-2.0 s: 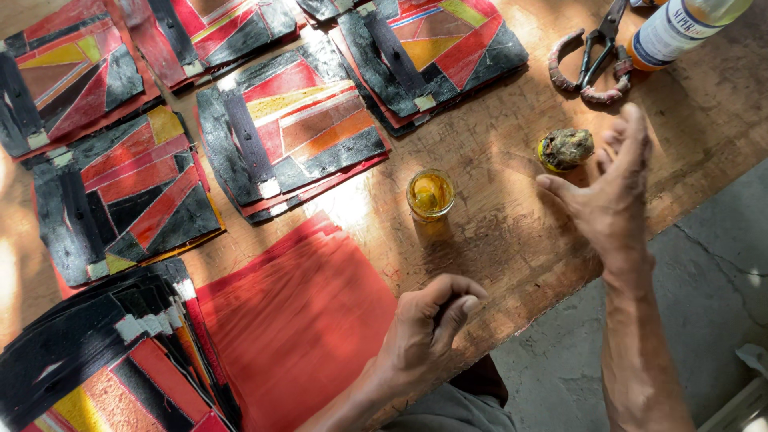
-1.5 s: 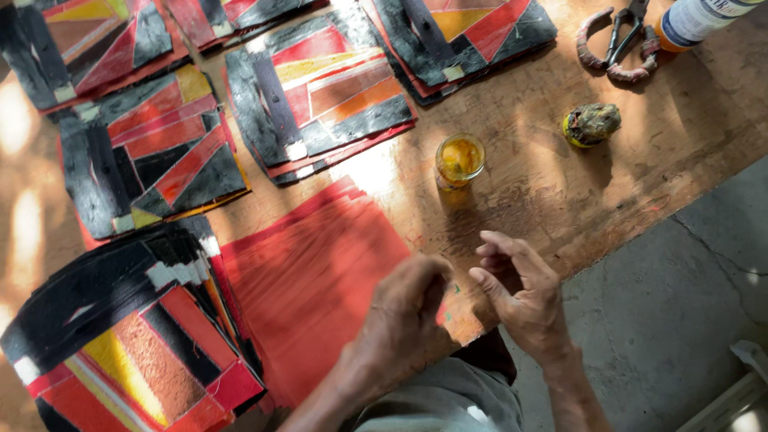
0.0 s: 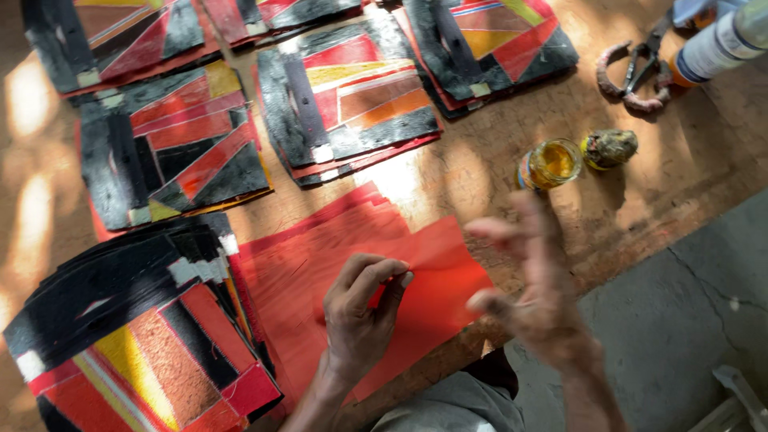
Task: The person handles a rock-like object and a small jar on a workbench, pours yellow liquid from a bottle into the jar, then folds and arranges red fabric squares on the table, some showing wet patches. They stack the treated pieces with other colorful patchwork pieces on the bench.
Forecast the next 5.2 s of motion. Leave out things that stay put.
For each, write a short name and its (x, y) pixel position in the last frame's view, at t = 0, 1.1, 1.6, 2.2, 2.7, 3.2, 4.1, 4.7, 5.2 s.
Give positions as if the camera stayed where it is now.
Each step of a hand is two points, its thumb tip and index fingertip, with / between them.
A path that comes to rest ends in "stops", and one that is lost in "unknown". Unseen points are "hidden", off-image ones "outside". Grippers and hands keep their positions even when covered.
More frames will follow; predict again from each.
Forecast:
small glass jar: (548, 166) (554, 165) (565, 208) (546, 208) stops
labelled bottle of yellow liquid: (718, 48) (718, 48) (718, 48) (718, 48) (722, 37) (587, 176) (477, 174) (415, 152) (433, 129)
pale yellow bottle stopper: hidden hidden hidden hidden outside outside (636, 180) outside (625, 221)
red fabric square: (408, 300) (421, 287) (417, 283) (382, 275) stops
left hand: (407, 275)/(403, 266) (424, 283)/(389, 237) (417, 262)/(385, 198) (590, 211)/(587, 146) (700, 189)/(726, 119) (686, 159)/(747, 38) (576, 178)/(626, 136) (489, 172)/(549, 153) (536, 159)/(569, 147)
right hand: (486, 303)/(523, 195) (523, 186)/(612, 116) (544, 228)/(632, 170) (623, 218)/(664, 142) outside outside (663, 159)/(639, 205) outside (641, 234)/(638, 213)

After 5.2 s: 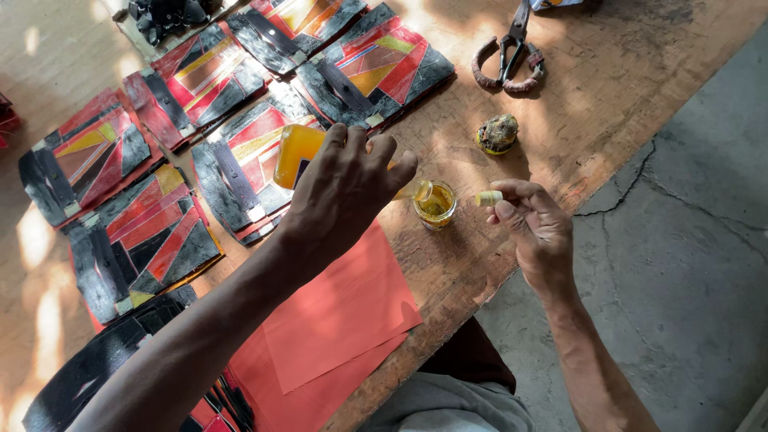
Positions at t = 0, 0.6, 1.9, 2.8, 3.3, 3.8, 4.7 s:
labelled bottle of yellow liquid: (334, 167) (346, 159) (349, 138) (360, 114) stops
left hand: (376, 174)/(395, 157) (394, 174)/(408, 155) (392, 160)/(393, 152) (403, 142)/(408, 125) (397, 141)/(406, 120) (398, 146)/(406, 123) (400, 149)/(406, 128)

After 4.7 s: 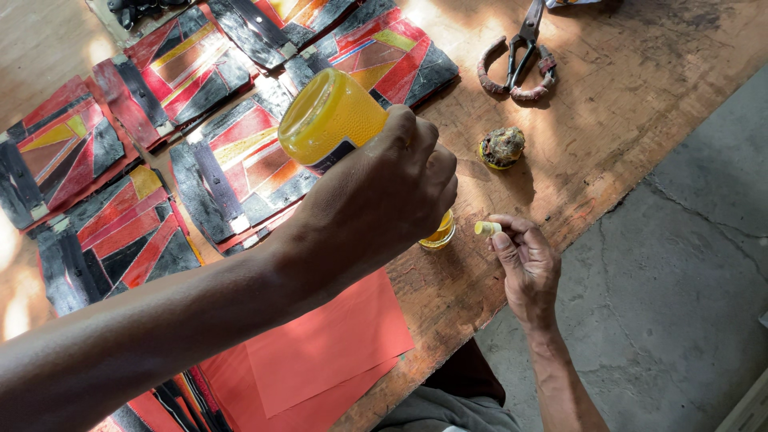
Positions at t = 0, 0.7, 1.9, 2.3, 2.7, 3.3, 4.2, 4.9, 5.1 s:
pale yellow bottle stopper: (487, 228) (487, 228) (485, 227) (485, 228) (486, 228) (495, 230) (477, 235) (465, 233) (462, 233)
right hand: (497, 239)/(496, 221) (498, 239)/(496, 221) (495, 240)/(495, 223) (496, 240)/(495, 222) (497, 240)/(496, 222) (499, 242)/(505, 225) (489, 243)/(495, 226) (479, 242)/(486, 225) (475, 243)/(482, 225)

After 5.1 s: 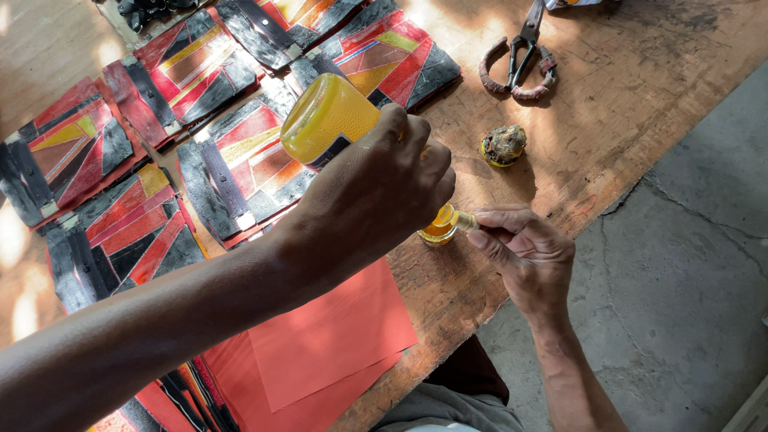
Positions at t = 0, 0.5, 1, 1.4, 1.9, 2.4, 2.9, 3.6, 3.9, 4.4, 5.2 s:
small glass jar: (438, 226) (438, 226) (438, 226) (438, 226) (438, 226) (438, 226) (438, 226) (438, 226) (438, 226) (438, 226) (503, 189)
labelled bottle of yellow liquid: (353, 137) (351, 144) (335, 156) (525, 60) (580, 62) (565, 71) (555, 80) stops
pale yellow bottle stopper: (466, 221) (460, 217) (466, 214) outside outside (610, 11) (604, 14) stops
red fabric square: (330, 328) (330, 328) (330, 328) (330, 328) (330, 328) (330, 328) (330, 328) (330, 328) (330, 328) (330, 328) (327, 312)
left hand: (407, 184)/(405, 165) (399, 185)/(402, 164) (407, 187)/(401, 172) (528, 143)/outside (557, 86)/(547, 21) (536, 74)/(541, 58) (406, 140)/(406, 137) (372, 254)/(413, 245) (376, 264)/(384, 254) (346, 266)/(349, 257) (275, 320)/(250, 318)
right hand: (478, 235)/(485, 218) (467, 234)/(474, 219) (472, 223)/(480, 207) (489, 195)/(545, 76) (530, 104)/(571, 49) (520, 108)/(569, 54) (503, 222)/(525, 180) (381, 304)/(396, 262) (513, 272)/(503, 256) (536, 262)/(561, 227) (473, 208)/(530, 145)

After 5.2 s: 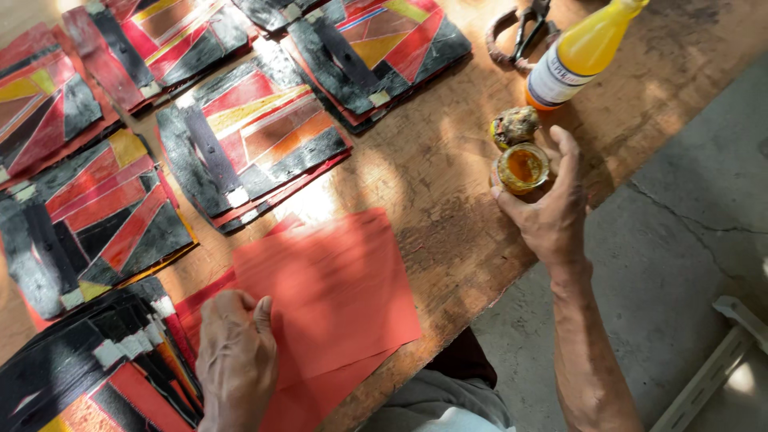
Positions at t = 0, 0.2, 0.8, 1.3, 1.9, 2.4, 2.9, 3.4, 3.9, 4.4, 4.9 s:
small glass jar: (522, 170) (521, 172) (530, 175) (530, 175) (530, 175) (536, 177) (538, 178) (531, 186) stops
red fabric square: (326, 296) (318, 304) (364, 287) (513, 348) (455, 277) (453, 263) (445, 248) stops
left hand: (276, 304)/(248, 302) (280, 312)/(241, 295) (384, 314)/(398, 279) (464, 315)/(478, 275) (423, 272)/(439, 236) (425, 248)/(438, 217) (412, 233)/(427, 199) stops
right hand: (490, 189)/(556, 125) (494, 206)/(561, 130) (582, 205)/(616, 159) (642, 205)/(656, 175) (494, 216)/(577, 132) (501, 194)/(573, 130) (505, 199)/(569, 136) (505, 230)/(588, 140) (539, 243)/(542, 188) (547, 235)/(538, 179) (547, 250)/(549, 194)

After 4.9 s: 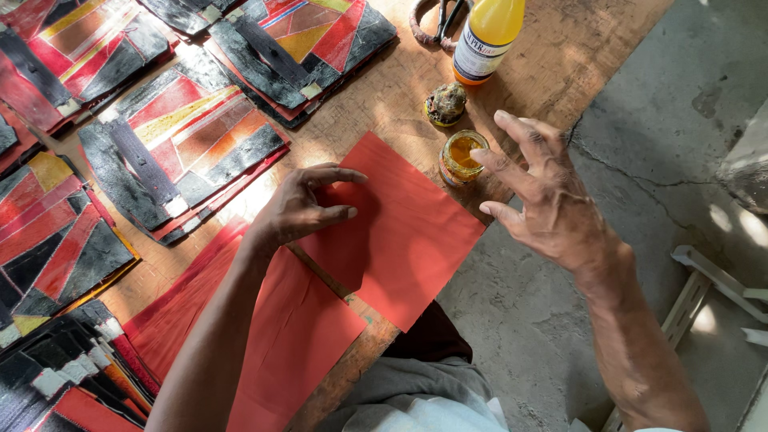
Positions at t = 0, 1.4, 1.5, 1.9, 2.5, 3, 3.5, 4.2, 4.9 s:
left hand: (351, 215)/(362, 180) (349, 217)/(364, 181) (350, 217)/(364, 183) (347, 217)/(362, 181) (349, 213)/(359, 180) (352, 212)/(363, 179) (354, 204)/(363, 178) (359, 199)/(364, 172) (359, 196)/(364, 171)
right hand: (483, 216)/(473, 160) (472, 329)/(448, 278) (471, 332)/(449, 276) (445, 351)/(422, 324) (432, 363)/(407, 331) (494, 266)/(478, 214) (502, 276)/(465, 234) (516, 249)/(489, 208) (503, 224)/(492, 171)

